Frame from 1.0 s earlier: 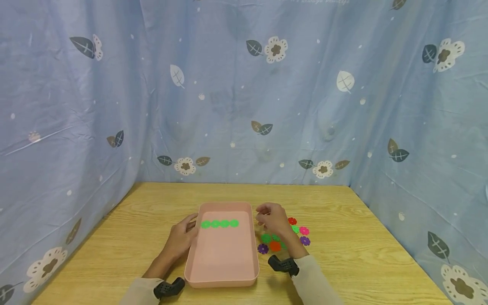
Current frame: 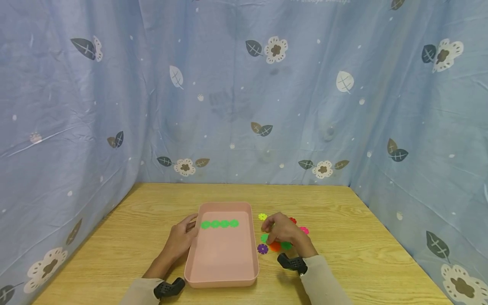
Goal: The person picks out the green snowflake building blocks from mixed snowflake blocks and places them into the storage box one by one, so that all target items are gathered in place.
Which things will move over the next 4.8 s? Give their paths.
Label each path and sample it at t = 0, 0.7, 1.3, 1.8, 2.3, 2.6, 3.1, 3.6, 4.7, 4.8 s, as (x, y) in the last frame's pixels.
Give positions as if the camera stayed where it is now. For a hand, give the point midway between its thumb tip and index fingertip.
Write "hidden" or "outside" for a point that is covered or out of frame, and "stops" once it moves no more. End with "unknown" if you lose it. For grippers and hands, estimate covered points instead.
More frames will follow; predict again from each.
green snowflake block: (265, 238) (265, 237) (266, 230) (263, 218) (255, 215) (249, 213) (241, 216) (242, 211) (242, 223) (242, 223)
right hand: (266, 240) (266, 240) (266, 230) (263, 219) (255, 214) (250, 212) (244, 213) (245, 209) (242, 222) (242, 222)

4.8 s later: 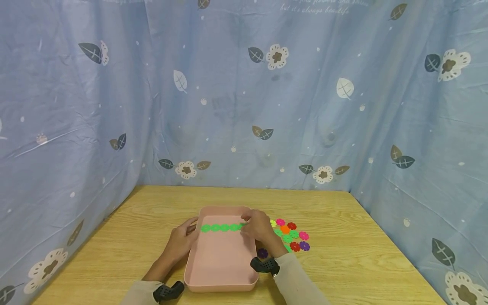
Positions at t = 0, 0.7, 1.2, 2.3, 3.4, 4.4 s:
left hand: (198, 224) (198, 222) (199, 223) (196, 223) (214, 242) (208, 236)
right hand: (242, 225) (242, 221) (242, 228) (251, 214) (279, 235) (278, 234)

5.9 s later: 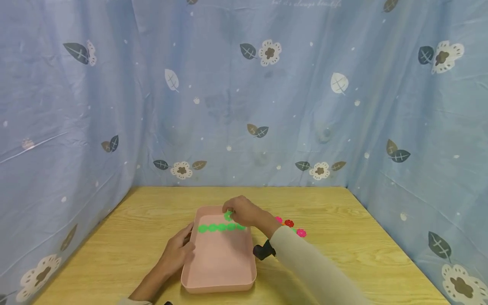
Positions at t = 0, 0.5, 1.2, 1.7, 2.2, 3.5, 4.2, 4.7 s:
green snowflake block: (228, 216) (211, 224) (206, 235) (204, 237) stops
right hand: (227, 216) (211, 226) (207, 237) (206, 238) (206, 241) (202, 234) (241, 224) (256, 229)

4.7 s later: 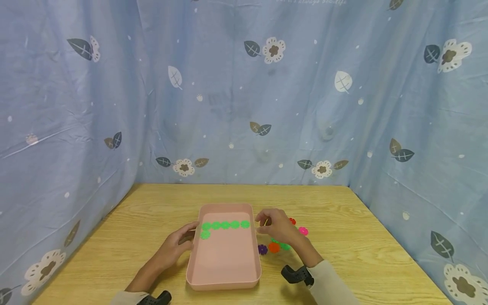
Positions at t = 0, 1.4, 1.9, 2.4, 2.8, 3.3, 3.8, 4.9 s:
green snowflake block: (275, 240) (274, 236) (265, 224) (245, 217) (228, 221) (222, 221) (215, 223) (213, 227)
right hand: (258, 227) (277, 237) (268, 223) (246, 216) (229, 220) (222, 219) (216, 223) (216, 226)

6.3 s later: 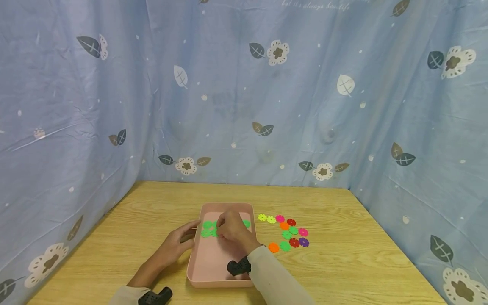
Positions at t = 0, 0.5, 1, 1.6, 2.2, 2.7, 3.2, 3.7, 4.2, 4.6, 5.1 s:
green snowflake block: (294, 230) (294, 230) (294, 230) (294, 230) (294, 230) (294, 231) (292, 228) (291, 217) (280, 212) (268, 210) (248, 211)
right hand: (220, 234) (219, 228) (220, 217) (246, 209) (286, 215) (296, 227) (295, 227) (289, 218) (280, 210) (269, 208) (248, 209)

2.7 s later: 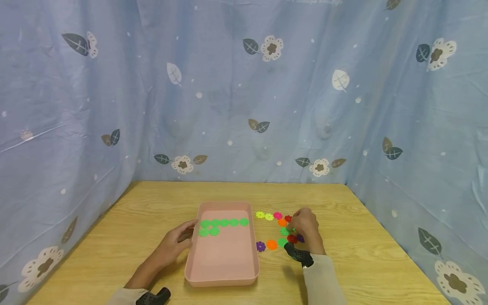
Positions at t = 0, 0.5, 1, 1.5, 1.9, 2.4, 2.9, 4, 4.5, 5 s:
green snowflake block: (291, 228) (290, 225) (287, 213) (276, 208) (265, 207) (244, 209) (229, 216) (223, 231) stops
right hand: (293, 223) (292, 224) (286, 215) (277, 207) (265, 205) (244, 207) (230, 215) (227, 231) (226, 230) (224, 227)

